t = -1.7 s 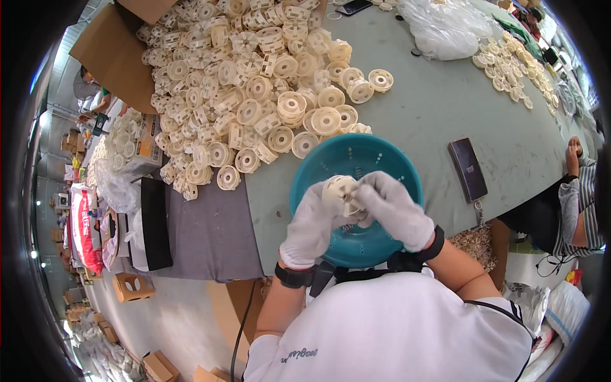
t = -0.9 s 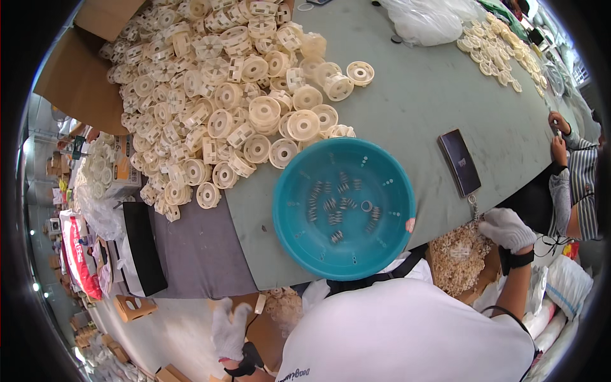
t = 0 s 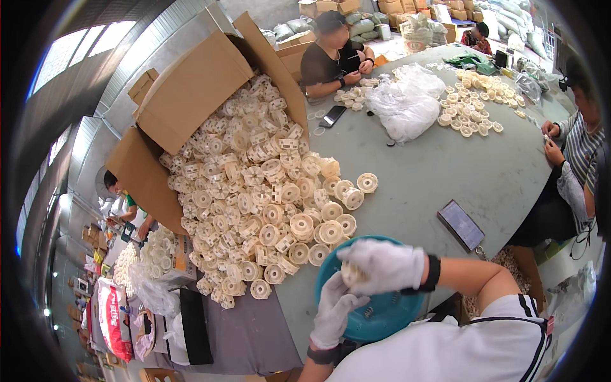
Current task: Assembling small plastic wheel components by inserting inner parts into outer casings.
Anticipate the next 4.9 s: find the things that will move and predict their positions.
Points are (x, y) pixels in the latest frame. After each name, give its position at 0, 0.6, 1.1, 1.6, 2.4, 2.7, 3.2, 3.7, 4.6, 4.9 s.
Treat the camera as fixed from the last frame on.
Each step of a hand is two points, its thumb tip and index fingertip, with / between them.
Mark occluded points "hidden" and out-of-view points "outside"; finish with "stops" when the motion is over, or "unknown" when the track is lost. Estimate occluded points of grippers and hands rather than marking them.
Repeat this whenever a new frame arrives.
cream plastic wheel casing: (354, 274) (339, 293) (345, 287) (349, 287) hidden hidden hidden hidden hidden hidden
cream plastic wheel casing: (368, 182) (368, 182) (368, 182) (368, 182) (368, 182) (368, 182) (368, 199) (346, 293) (345, 289) (342, 284)
left hand: (349, 293)/(340, 276) (352, 293)/(343, 285) (335, 290)/(343, 284) (348, 296)/(351, 288) (296, 381)/(294, 380) (333, 323)/(322, 314) (353, 305)/(338, 285) (362, 296)/(354, 287) (333, 287)/(342, 288) (338, 287)/(341, 284)
right hand: (354, 286)/(343, 255) (358, 293)/(349, 280) (358, 280)/(356, 287) (361, 289)/(362, 291) (492, 284)/(492, 278) (395, 218)/(393, 211) (382, 214)/(379, 218) (362, 291)/(355, 284) (361, 289)/(357, 288) (362, 285)/(359, 285)

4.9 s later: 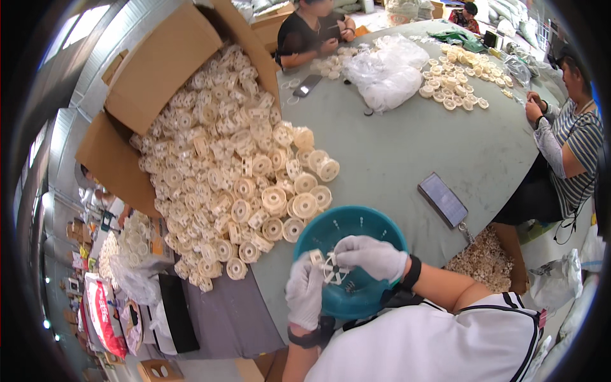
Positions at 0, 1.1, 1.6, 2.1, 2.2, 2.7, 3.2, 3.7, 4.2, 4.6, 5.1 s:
cream plastic wheel casing: (305, 205) (304, 201) (308, 264) (320, 273) (320, 273) (310, 263) (314, 262) (327, 262) (310, 256) (288, 353) hidden
white spoked plastic insert: hidden hidden hidden hidden hidden hidden hidden (335, 265) (340, 256) (464, 263) hidden
left hand: (313, 264)/(316, 260) (343, 290)/(341, 282) (325, 280)/(294, 257) (334, 273)/(325, 265) (333, 271)/(324, 265) (323, 263)/(311, 256) (327, 262)/(316, 251) (320, 268)/(325, 259) (311, 265)/(312, 259) (275, 350)/(279, 344) (333, 288)/(329, 281)
right hand: (338, 262)/(335, 261) (312, 225)/(317, 221) (312, 243)/(318, 258) (334, 273)/(324, 263) (336, 274)/(326, 263) (333, 275)/(326, 257) (337, 261)/(323, 246) (336, 251)/(337, 254) (344, 247)/(336, 249) (467, 257)/(467, 254) (320, 202)/(317, 199)

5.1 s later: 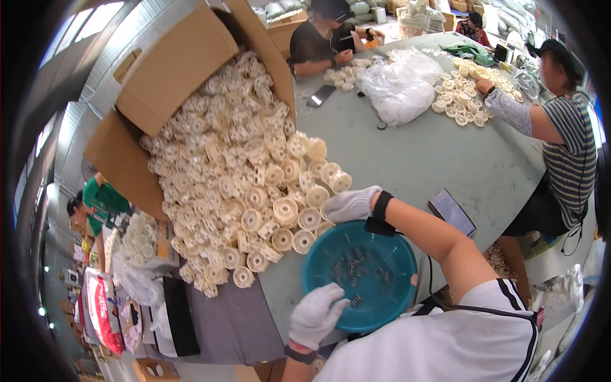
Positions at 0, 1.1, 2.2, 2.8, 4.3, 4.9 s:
cream plastic wheel casing: (327, 210) (331, 291) (331, 283) (330, 272) hidden hidden
white spoked plastic insert: hidden hidden (335, 285) (357, 268) hidden hidden
cream plastic wheel casing: (304, 242) (304, 242) (304, 242) (304, 242) (325, 278) (334, 283)
left hand: (342, 302)/(338, 294) (346, 289)/(334, 279) (340, 283)/(334, 275) (342, 282)/(338, 278) (325, 278)/(327, 277) (347, 283)/(332, 279)
right hand: (332, 215)/(328, 212) (341, 290)/(331, 280) (346, 293)/(348, 285) (367, 254)/(360, 255) (345, 279)/(336, 265) (346, 286)/(337, 274)

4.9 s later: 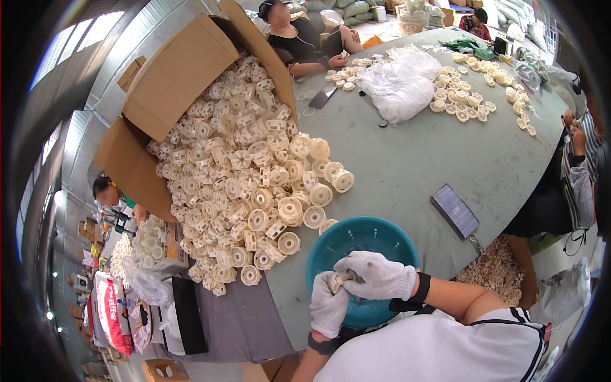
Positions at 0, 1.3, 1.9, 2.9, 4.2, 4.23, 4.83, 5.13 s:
cream plastic wheel casing: (264, 259) (264, 259) (271, 253) (333, 278) (325, 258) (321, 265) hidden hidden
left hand: (351, 280)/(337, 277) (281, 272)/(276, 257) (282, 267)/(278, 245) (347, 278)/(339, 263) (314, 270)/(324, 268) (309, 273)/(319, 271) (297, 270)/(289, 263) (296, 253)/(291, 250)
right hand: (349, 283)/(340, 272) (395, 267)/(382, 253) (374, 286)/(360, 275) (351, 277)/(336, 266) (378, 271)/(375, 271) (385, 272)/(382, 271) (416, 278)/(421, 277) (387, 284)/(386, 280)

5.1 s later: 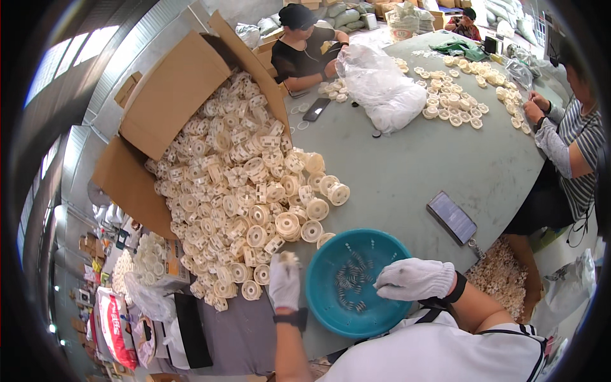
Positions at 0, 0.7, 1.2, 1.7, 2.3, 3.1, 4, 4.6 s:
cream plastic wheel casing: (288, 260) (330, 287) (334, 291) (335, 271) hidden hidden hidden hidden
cream plastic wheel casing: (263, 274) (263, 274) (263, 274) (263, 274) (263, 274) (326, 290) (338, 279) (332, 274)
left hand: (294, 265)/(289, 262) (342, 284)/(333, 283) (345, 287)/(335, 286) (337, 282)/(338, 282) (282, 350)/(274, 346) (331, 290)/(329, 282) (324, 280)/(331, 281) (328, 279)/(336, 280)
right hand: (384, 293)/(383, 289) (345, 286)/(337, 276) (348, 286)/(342, 282) (360, 269)/(352, 260) (494, 263)/(494, 255) (355, 285)/(339, 265) (356, 279)/(354, 277) (363, 278)/(363, 278)

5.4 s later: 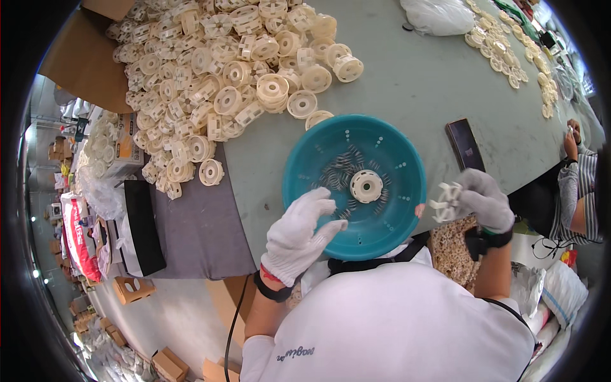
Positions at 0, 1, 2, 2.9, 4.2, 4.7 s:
cream plastic wheel casing: (366, 186) (374, 201) hidden hidden hidden hidden
cream plastic wheel with spoked insert: hidden hidden hidden (188, 213) (188, 213) (252, 223)
bunch of cream plastic wheels: (179, 163) (179, 163) (179, 163) (185, 148) (245, 158) (243, 163)
teal plastic basin with springs: (354, 187) (354, 187) (360, 185) (379, 192) (349, 178) (348, 190)
left hand: (335, 223)/(329, 203) (369, 197)/(365, 188) (142, 203)/(148, 195) (137, 140)/(142, 140) (212, 151)/(209, 143) (266, 238)/(230, 222)
right hand: (459, 196)/(455, 196) (427, 157)/(424, 145) (431, 191)/(435, 168) (444, 181)/(437, 169) (421, 170)/(410, 160) (440, 178)/(432, 169)

